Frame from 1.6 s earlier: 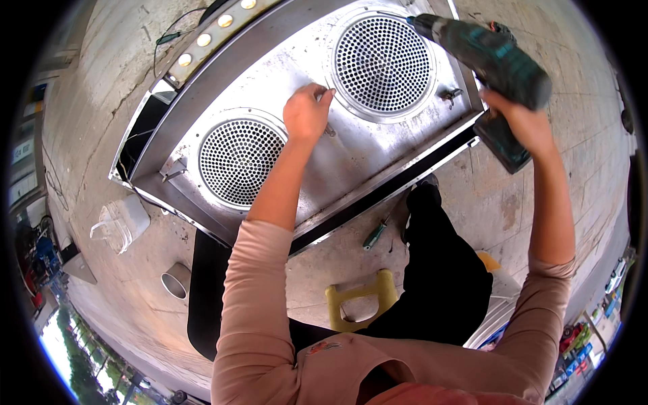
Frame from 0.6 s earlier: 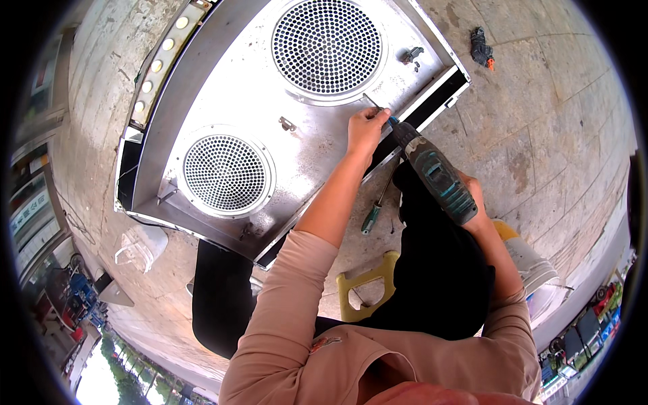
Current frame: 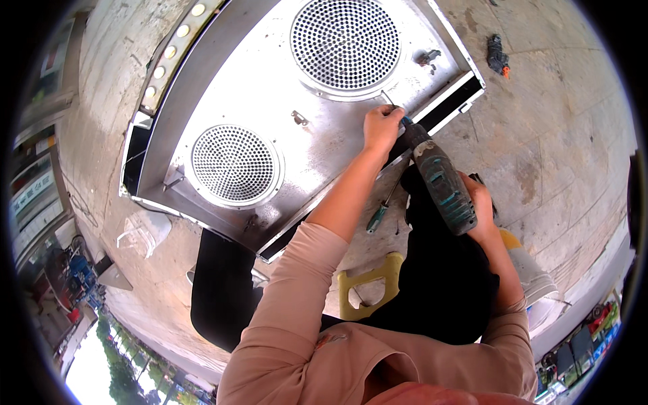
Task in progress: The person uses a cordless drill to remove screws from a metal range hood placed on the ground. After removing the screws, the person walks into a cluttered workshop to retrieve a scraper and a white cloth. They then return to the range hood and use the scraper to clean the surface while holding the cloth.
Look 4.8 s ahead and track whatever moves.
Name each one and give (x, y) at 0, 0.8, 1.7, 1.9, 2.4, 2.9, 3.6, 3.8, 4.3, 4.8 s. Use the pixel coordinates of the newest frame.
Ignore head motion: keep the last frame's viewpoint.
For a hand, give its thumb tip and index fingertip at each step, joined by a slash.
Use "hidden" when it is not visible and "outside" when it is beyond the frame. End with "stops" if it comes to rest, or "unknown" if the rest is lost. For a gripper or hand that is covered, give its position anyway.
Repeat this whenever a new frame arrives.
black and teal cordless drill: (441, 182) (475, 194) (478, 197) (480, 199) (478, 201) (483, 193) (466, 167) (466, 154) (468, 141) (484, 179)
small metal screws: hidden (332, 129) (345, 127) (347, 125) (350, 123) hidden hidden hidden hidden hidden
left hand: (404, 109)/(399, 111) (324, 123)/(336, 124) (337, 118)/(349, 113) (338, 117)/(349, 112) (341, 115)/(351, 110) (377, 103)/(394, 110) (392, 109)/(397, 110) (369, 125)/(376, 121) (343, 126)/(350, 129) (334, 129)/(341, 129)
right hand: (449, 197)/(451, 173) (471, 224)/(473, 204) (472, 226)/(476, 203) (471, 226)/(477, 205) (471, 229)/(472, 203) (475, 212)/(472, 200) (461, 193)/(469, 175) (463, 187)/(470, 160) (470, 170)/(477, 147) (476, 209)/(480, 193)

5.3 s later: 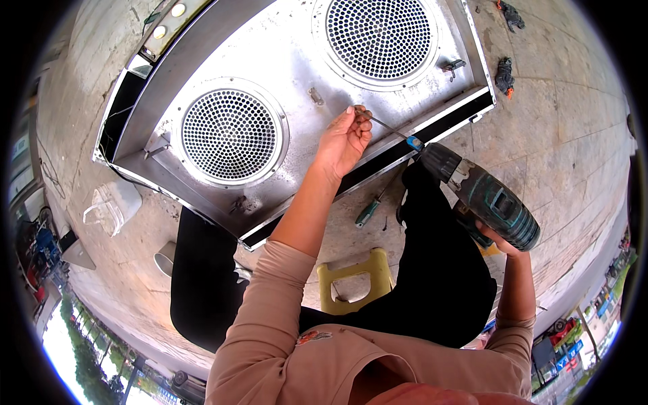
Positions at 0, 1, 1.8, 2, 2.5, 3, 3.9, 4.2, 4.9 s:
black and teal cordless drill: (489, 200) (451, 168) (438, 141) (439, 139) (462, 154) (489, 177) (486, 149) (461, 97) (457, 20)
small metal screws: (361, 114) hidden (339, 116) (338, 117) (336, 105) (334, 93) hidden hidden hidden
left hand: (349, 106)/(361, 110) (357, 83)/(362, 82) (337, 112)/(348, 94) (338, 117)/(346, 95) (325, 101)/(335, 105) (323, 79)/(335, 90) (324, 39)/(338, 48) (348, 21)/(355, 25) (343, 49)/(349, 44)
right hand: (477, 225)/(479, 206) (448, 186)/(447, 170) (443, 166)/(437, 138) (446, 165)/(438, 134) (463, 181)/(466, 156) (476, 206)/(479, 181) (472, 177)/(473, 156) (452, 129)/(449, 110) (458, 56)/(456, 49)

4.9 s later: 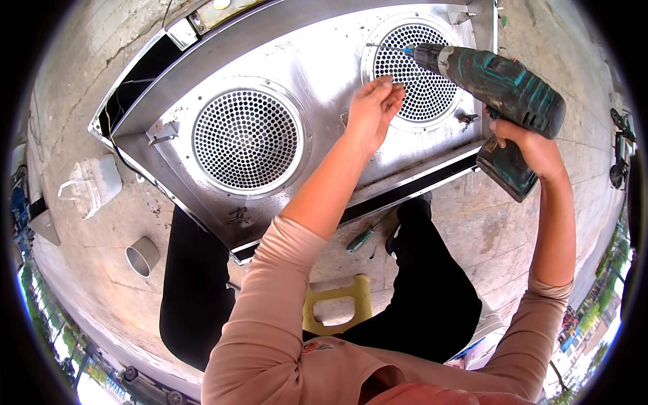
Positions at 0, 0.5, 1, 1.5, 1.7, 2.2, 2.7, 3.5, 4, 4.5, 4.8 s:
black and teal cordless drill: (503, 93) (492, 82) (503, 155) (508, 233) (506, 236) (505, 230) (507, 194) (526, 173) (535, 158) (535, 212) (516, 271)
small metal screws: hidden (358, 124) (348, 113) (404, 117) (412, 122) (458, 121) hidden hidden hidden hidden hidden
left hand: (388, 84)/(392, 81) (372, 131)/(371, 111) (347, 110)/(352, 102) (408, 114)/(411, 100) (422, 118)/(423, 104) (458, 113)/(464, 113) (478, 124)/(476, 119) (459, 156)/(451, 141) (389, 154)/(380, 129) (121, 285)/(116, 274) (165, 277)/(162, 271)
right hand: (496, 123)/(494, 115) (490, 116)/(489, 97) (488, 184)/(494, 161) (493, 257)/(499, 240) (491, 259)/(496, 243) (491, 247)/(494, 238) (494, 209)/(496, 200) (520, 190)/(522, 180) (528, 174)/(527, 167) (521, 230)/(520, 220) (485, 277)/(485, 254)

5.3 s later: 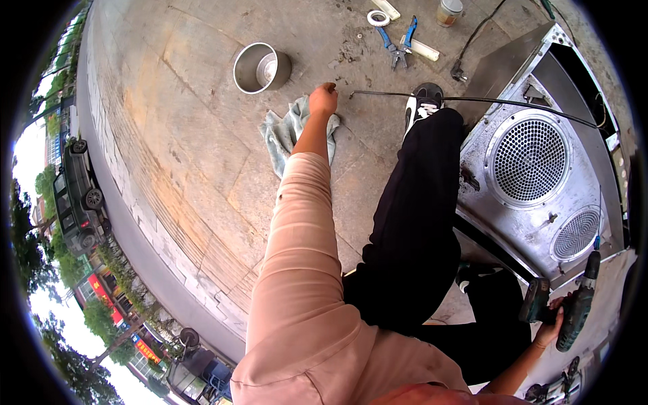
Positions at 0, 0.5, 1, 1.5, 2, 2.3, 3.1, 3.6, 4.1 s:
black and teal cordless drill: (572, 310) (575, 301) (573, 332) (565, 362) (559, 357) (558, 354) (578, 346) (588, 306) (589, 301)
small metal screw: hidden hidden (423, 68) (608, 242) (608, 258) (608, 255) (610, 274) (601, 252) (599, 247)
left hand: (336, 91)/(334, 85) (371, 87)/(365, 82) (418, 65)/(423, 63) (611, 240)/(607, 241) (611, 255)/(608, 258) (611, 252)/(608, 254) (523, 250)/(533, 228) (497, 244)/(513, 225) unknown
right hand: (560, 309)/(566, 294) (565, 307)/(570, 292) (547, 329)/(557, 306) (536, 352)/(544, 336) (537, 347)/(540, 341) (537, 344)/(543, 339) (563, 330)/(567, 323) (575, 292)/(574, 294) (575, 287)/(574, 289)

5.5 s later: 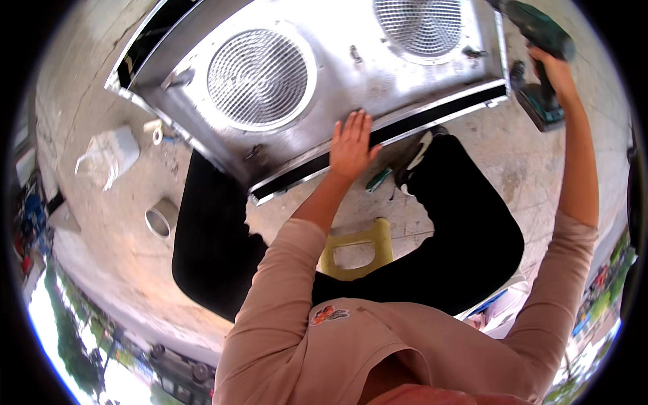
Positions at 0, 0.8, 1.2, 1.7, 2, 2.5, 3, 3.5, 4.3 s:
black and teal cordless drill: (542, 40) (509, 143) (495, 145) (495, 151) (495, 151) (495, 151) (495, 151) (495, 151) hidden
left hand: (377, 145)/(365, 115) (385, 161)/(393, 145) (385, 162)/(394, 143) (287, 238)/(283, 223) (226, 336)/(204, 345) (295, 226)/(299, 199) (287, 230)/(281, 202) (184, 324)/(172, 311) (212, 390)/(210, 382)
right hand: (528, 48)/(529, 55) (527, 146)/(530, 145) (499, 146)/(508, 150) (520, 161)/(527, 162) (593, 190)/(605, 172) (395, 133)/(403, 82) (334, 153)/(328, 129) (520, 254)/(545, 172) (203, 383)/(173, 338)

